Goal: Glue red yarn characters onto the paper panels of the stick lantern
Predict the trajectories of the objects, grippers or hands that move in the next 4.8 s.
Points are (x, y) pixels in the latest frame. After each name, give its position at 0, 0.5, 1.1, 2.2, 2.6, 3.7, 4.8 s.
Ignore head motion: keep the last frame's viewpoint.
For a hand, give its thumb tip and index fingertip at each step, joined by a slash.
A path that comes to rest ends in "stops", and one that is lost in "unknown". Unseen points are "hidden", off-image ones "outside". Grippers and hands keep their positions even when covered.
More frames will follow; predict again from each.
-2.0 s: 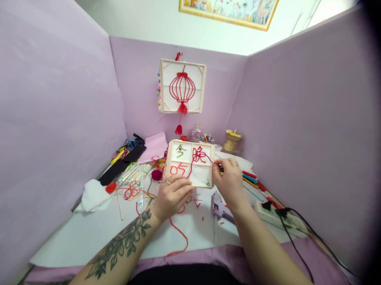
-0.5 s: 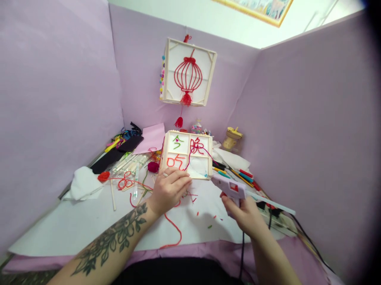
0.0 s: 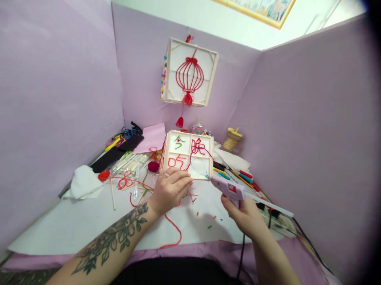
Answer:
right hand: (223, 197)/(226, 205) (222, 197)/(226, 205) (223, 198)/(222, 198) (225, 200)/(224, 198) (225, 200)/(224, 197) (223, 197)/(222, 195) (220, 190)/(220, 187)

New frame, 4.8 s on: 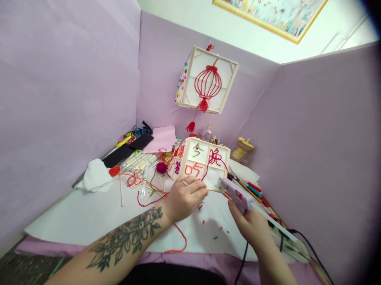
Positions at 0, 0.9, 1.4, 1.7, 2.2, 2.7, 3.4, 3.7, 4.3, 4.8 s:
stick lantern with yarn characters: (202, 165) (202, 164) (203, 165) (203, 166) (202, 165) (199, 158) (193, 154) stops
lilac hot glue gun: (238, 196) (236, 191) (234, 190) (233, 189) (239, 191) (230, 200) (218, 211) stops
dark red yarn strand: (207, 169) (207, 169) (207, 169) (207, 169) (207, 169) (207, 169) (207, 169) (207, 169) (194, 166) (210, 171)
left hand: (208, 193)/(210, 191) (208, 193)/(210, 193) (208, 195)/(210, 193) (208, 195)/(210, 193) (208, 194)/(209, 194) (201, 185)/(203, 184) (194, 179)/(197, 178) (194, 182)/(198, 180) (223, 164)/(222, 164) (222, 167)/(217, 169)
right hand: (230, 200)/(229, 197) (228, 195)/(227, 192) (226, 193)/(225, 191) (224, 192)/(222, 190) (230, 199)/(229, 204) unknown

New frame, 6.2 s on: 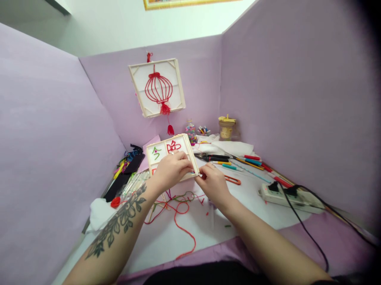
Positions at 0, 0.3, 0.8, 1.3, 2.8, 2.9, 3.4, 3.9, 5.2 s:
dark red yarn strand: (170, 193) (170, 193) (190, 167) (191, 167) (191, 167) (191, 166) (191, 167) (192, 167) (185, 162)
left hand: (192, 167)/(191, 170) (188, 166)/(193, 169) (187, 165)/(191, 166) (186, 163)/(189, 163) (196, 187)/(194, 171) (195, 186)/(194, 172) (195, 190)/(195, 175) (193, 187)/(193, 174) (181, 159)/(179, 159)

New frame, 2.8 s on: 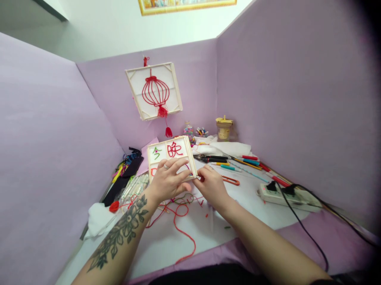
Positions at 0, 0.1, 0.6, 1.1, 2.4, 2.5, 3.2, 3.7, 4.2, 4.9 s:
dark red yarn strand: (189, 169) (189, 169) (189, 169) (189, 169) (183, 164) stops
left hand: (194, 189)/(192, 173) (193, 188)/(192, 174) (193, 192)/(193, 177) (191, 189)/(191, 176) (179, 161)/(177, 161) (179, 162)/(178, 159) (177, 165)/(176, 161) (176, 162)/(174, 164) stops

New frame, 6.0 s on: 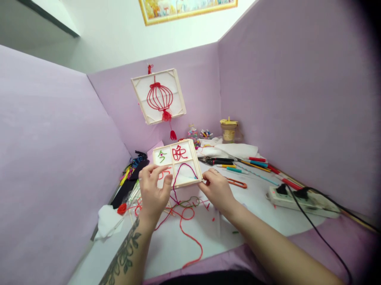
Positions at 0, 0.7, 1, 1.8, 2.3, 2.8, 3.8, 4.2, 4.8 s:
stick lantern with yarn characters: (176, 164) (182, 164) (184, 164) (183, 159) (183, 165) (185, 169) stops
lilac hot glue gun: hidden (224, 204) (224, 203) (236, 173) (220, 172) (219, 173) (218, 173) stops
left hand: (169, 176)/(165, 167) (165, 184)/(161, 172) (170, 183)/(163, 167) (174, 186)/(175, 178) (174, 192)/(179, 189) (178, 197)/(186, 195) stops
right hand: (201, 180)/(202, 185) (220, 181)/(219, 179) (232, 215)/(229, 198) (229, 176)/(228, 178) (211, 177)/(217, 180) (212, 180)/(219, 186) (211, 180)/(217, 183) (211, 180)/(218, 186) (210, 182)/(215, 183)

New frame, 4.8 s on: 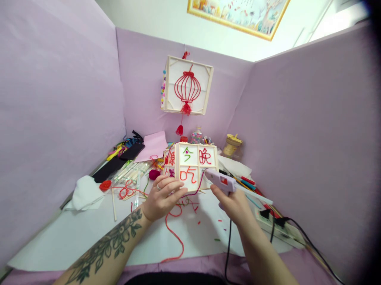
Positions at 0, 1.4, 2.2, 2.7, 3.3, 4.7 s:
lilac hot glue gun: (222, 182) (221, 185) (225, 209) (202, 207) (203, 211) (203, 211)
left hand: (179, 192)/(188, 191) (180, 192)/(188, 191) (179, 191)/(187, 191) (176, 184)/(182, 181) (177, 187)/(184, 186) (176, 188)/(185, 188)
right hand: (212, 186)/(213, 189) (211, 190)/(216, 197) (218, 217)/(218, 218) (217, 214)/(207, 203) (210, 172)/(205, 170) (210, 169)/(205, 170)

